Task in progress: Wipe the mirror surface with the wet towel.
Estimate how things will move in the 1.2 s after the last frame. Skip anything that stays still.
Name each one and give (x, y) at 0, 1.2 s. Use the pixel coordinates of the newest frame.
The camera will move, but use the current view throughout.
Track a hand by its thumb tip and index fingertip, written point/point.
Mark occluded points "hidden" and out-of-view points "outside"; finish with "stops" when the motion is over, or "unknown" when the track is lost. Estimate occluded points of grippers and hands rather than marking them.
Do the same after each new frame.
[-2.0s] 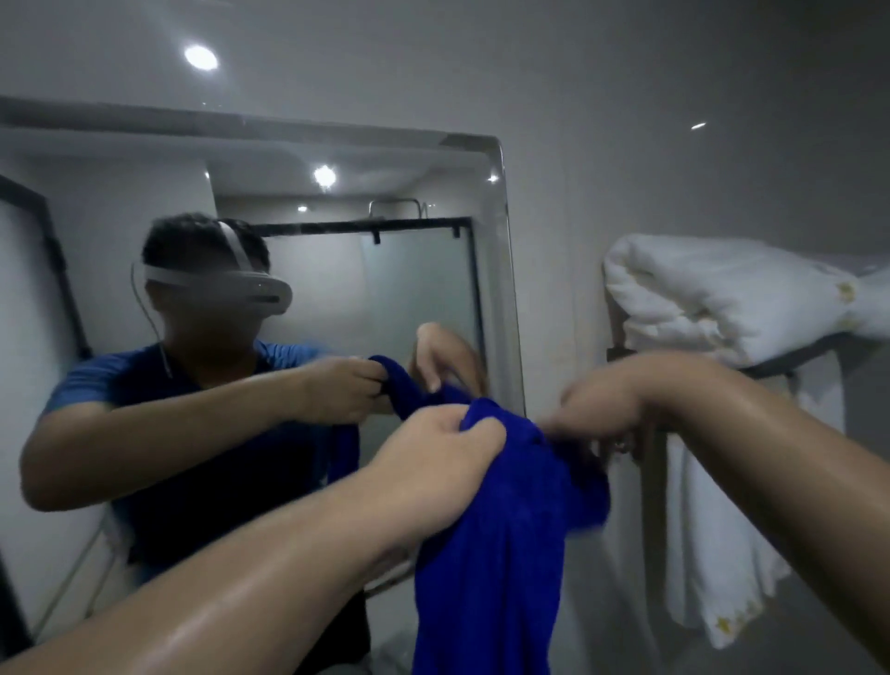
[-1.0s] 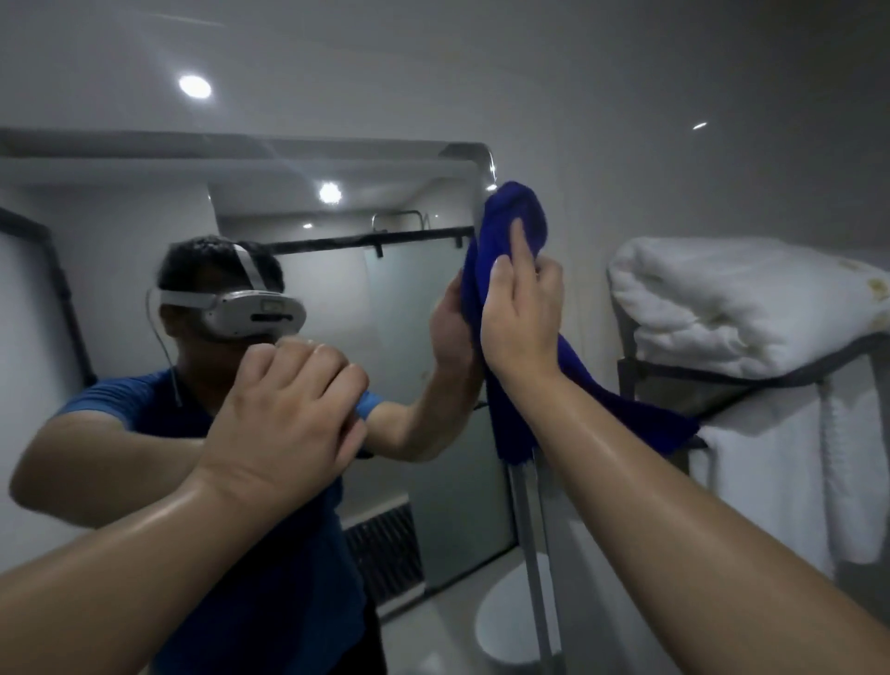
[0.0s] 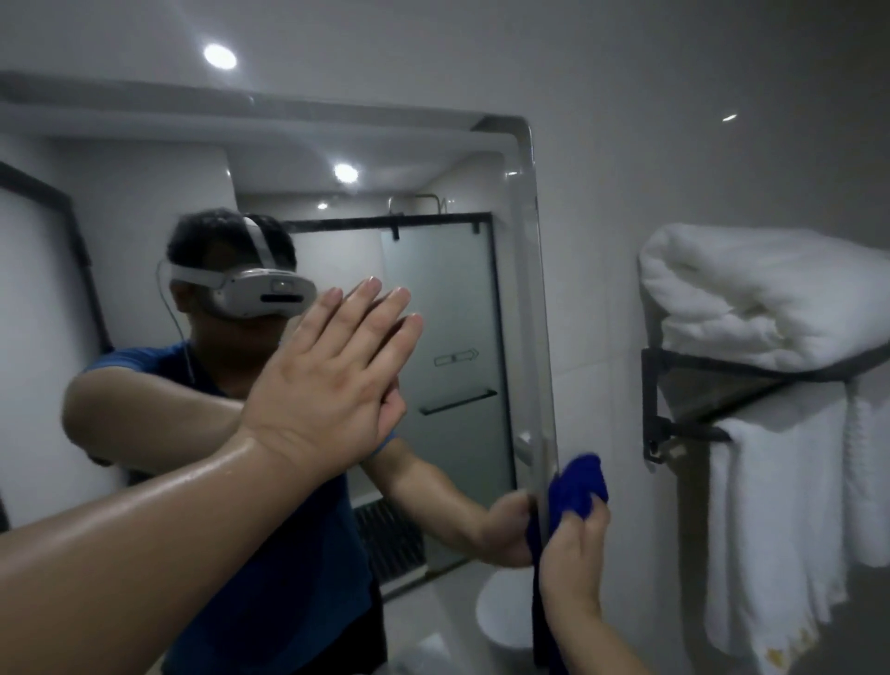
blue towel: (570, 501) outside
left hand: (386, 378)/(406, 307) (376, 391)/(401, 329)
right hand: (570, 506)/(585, 484) outside/(473, 658)

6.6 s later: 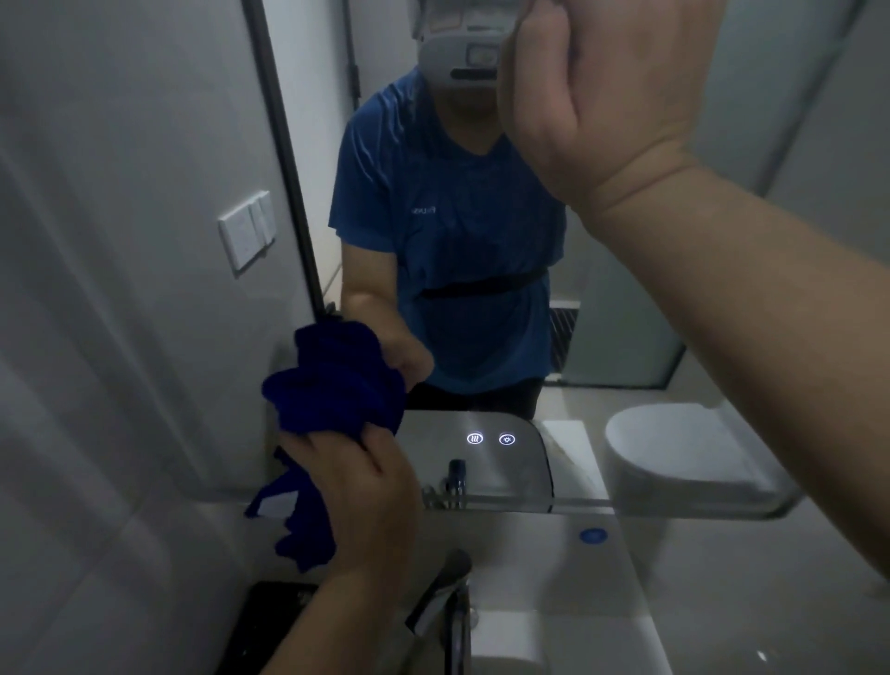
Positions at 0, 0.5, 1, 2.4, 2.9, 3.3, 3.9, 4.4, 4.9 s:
blue towel: hidden (546, 492) (578, 315) outside (616, 499) outside outside outside outside

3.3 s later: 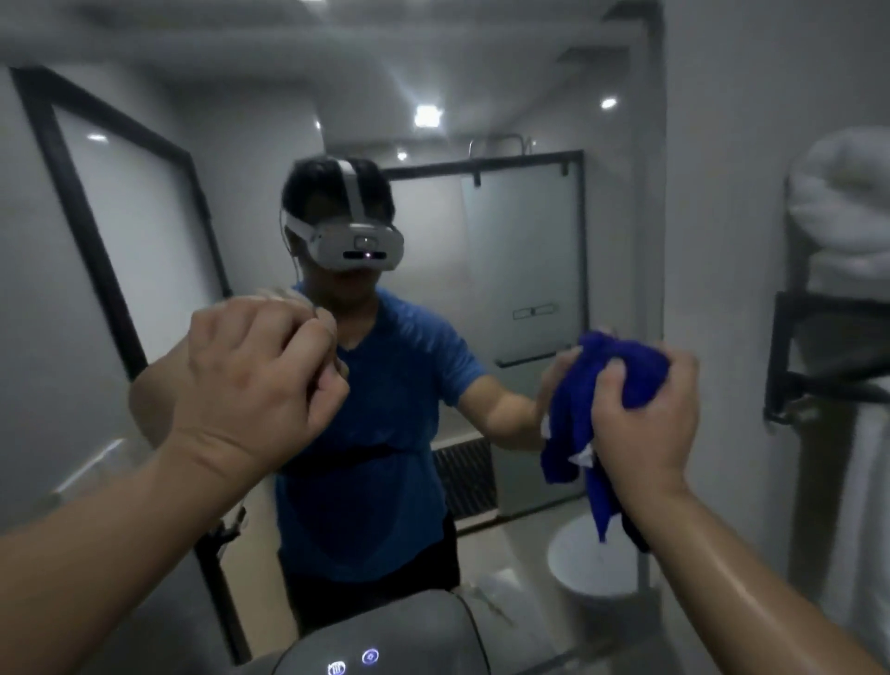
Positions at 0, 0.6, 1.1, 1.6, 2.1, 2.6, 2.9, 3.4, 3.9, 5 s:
blue towel: (591, 411) (499, 191) (297, 91) (355, 105) (206, 139) outside (348, 133) (556, 113) (102, 129) outside
left hand: (325, 355)/(314, 334) (303, 381)/(297, 368) outside outside outside outside outside outside outside outside
right hand: (612, 372)/(640, 358) (514, 120)/(508, 68) (269, 47)/outside outside outside outside outside outside outside outside/(240, 33)

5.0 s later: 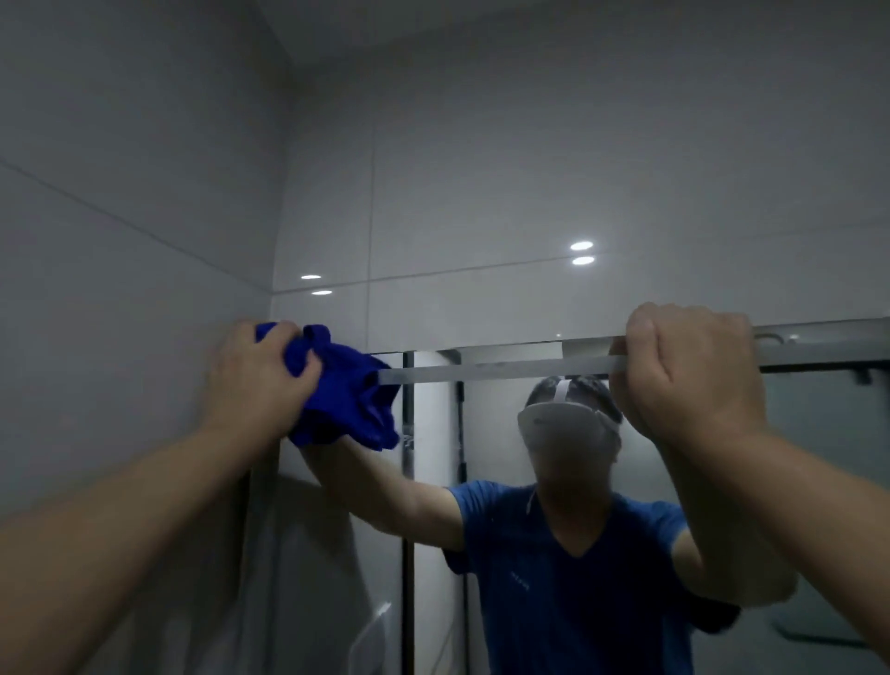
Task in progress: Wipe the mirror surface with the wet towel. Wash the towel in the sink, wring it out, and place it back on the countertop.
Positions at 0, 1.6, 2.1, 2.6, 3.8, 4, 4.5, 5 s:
blue towel: (334, 390) outside hidden hidden hidden hidden hidden hidden
left hand: (319, 357)/(301, 345) outside unknown
right hand: (648, 314)/(648, 357) (664, 436)/(648, 372) unknown

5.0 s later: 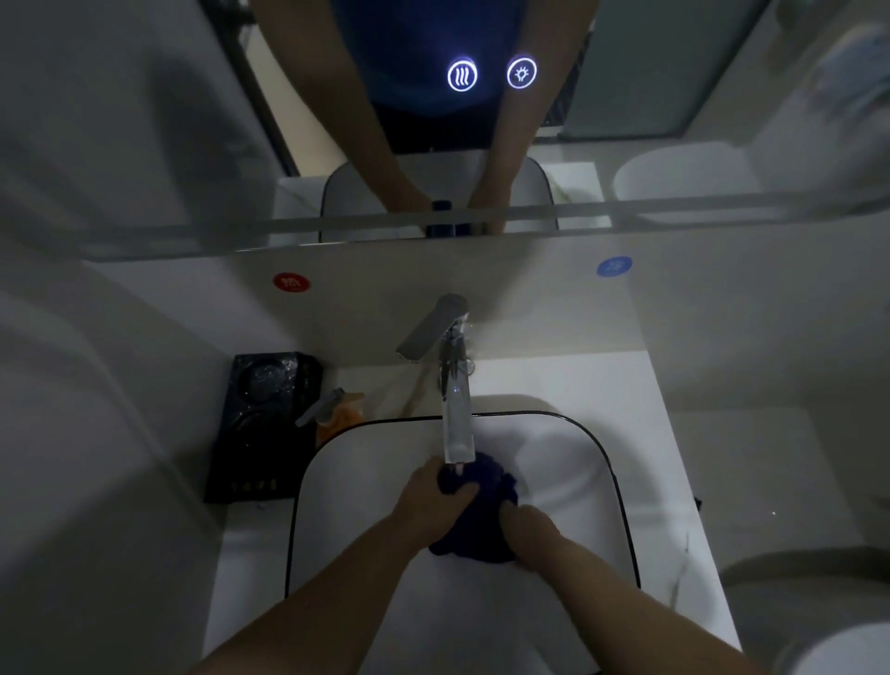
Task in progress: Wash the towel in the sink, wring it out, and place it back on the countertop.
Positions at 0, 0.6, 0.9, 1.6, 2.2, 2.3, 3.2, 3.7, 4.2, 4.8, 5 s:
blue towel: (477, 515) (464, 501) (458, 497) (435, 495) (444, 559) (437, 573) (451, 621) (448, 668) (429, 599) (430, 568) (423, 585)
chrome faucet handle: (432, 327) (432, 327) (432, 327) (432, 327) (431, 333) (426, 337) (432, 349) stops
left hand: (475, 490)/(461, 483) (445, 499)/(438, 473) (464, 513)/(439, 480) (446, 479)/(447, 489) (451, 570)/(449, 516) (441, 589)/(442, 512) (451, 545)/(454, 537) (459, 655)/(505, 601) outside/(467, 564) (478, 567)/(465, 526) (449, 547)/(439, 585)
right hand: (503, 528)/(511, 526) (472, 485)/(468, 489) (470, 466)/(451, 448) (452, 462)/(447, 475) (426, 415)/(399, 364) (445, 401)/(409, 368) outside/(416, 545) (450, 648)/(422, 560) (450, 599)/(424, 573) (485, 519)/(412, 586) (461, 554)/(444, 554)

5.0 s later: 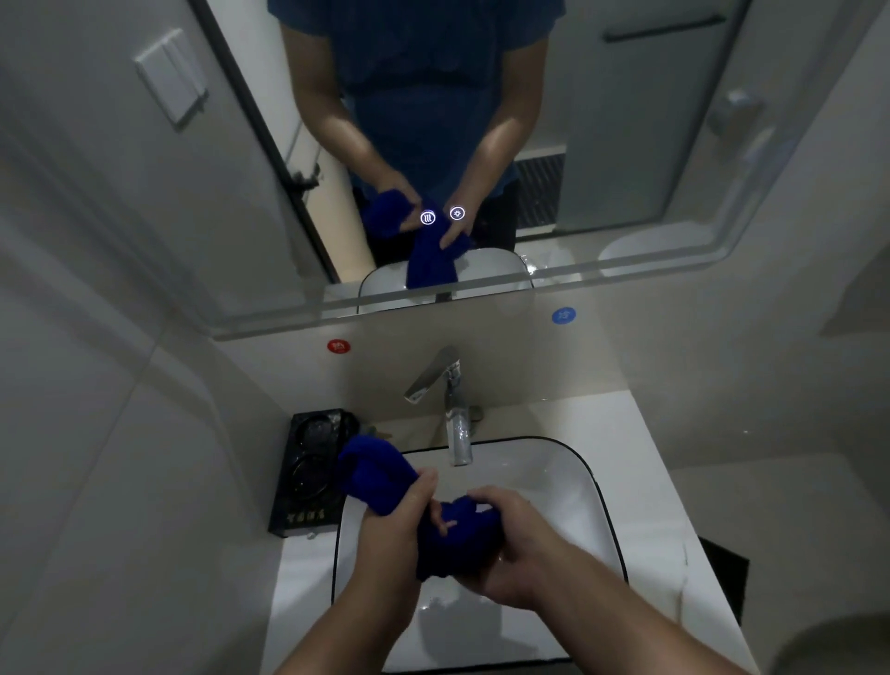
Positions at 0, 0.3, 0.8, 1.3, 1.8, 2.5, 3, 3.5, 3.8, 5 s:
blue towel: (428, 522) (453, 548) (437, 537) (460, 580) (455, 596) (449, 558) (450, 586) (460, 579) (451, 582) (460, 532)
left hand: (440, 481)/(434, 503) (459, 523)/(454, 537) (465, 555)/(464, 551) (477, 575)/(484, 607) (485, 588)/(479, 612) (461, 585)/(450, 566) unknown
right hand: (455, 506)/(448, 523) (463, 532)/(456, 524) (459, 549)/(452, 537) (455, 579)/(450, 488) (485, 590)/(482, 569) (469, 555)/(456, 494) (476, 572)/(426, 505) (494, 561)/(466, 528) (483, 551)/(468, 523) (480, 544)/(474, 479)

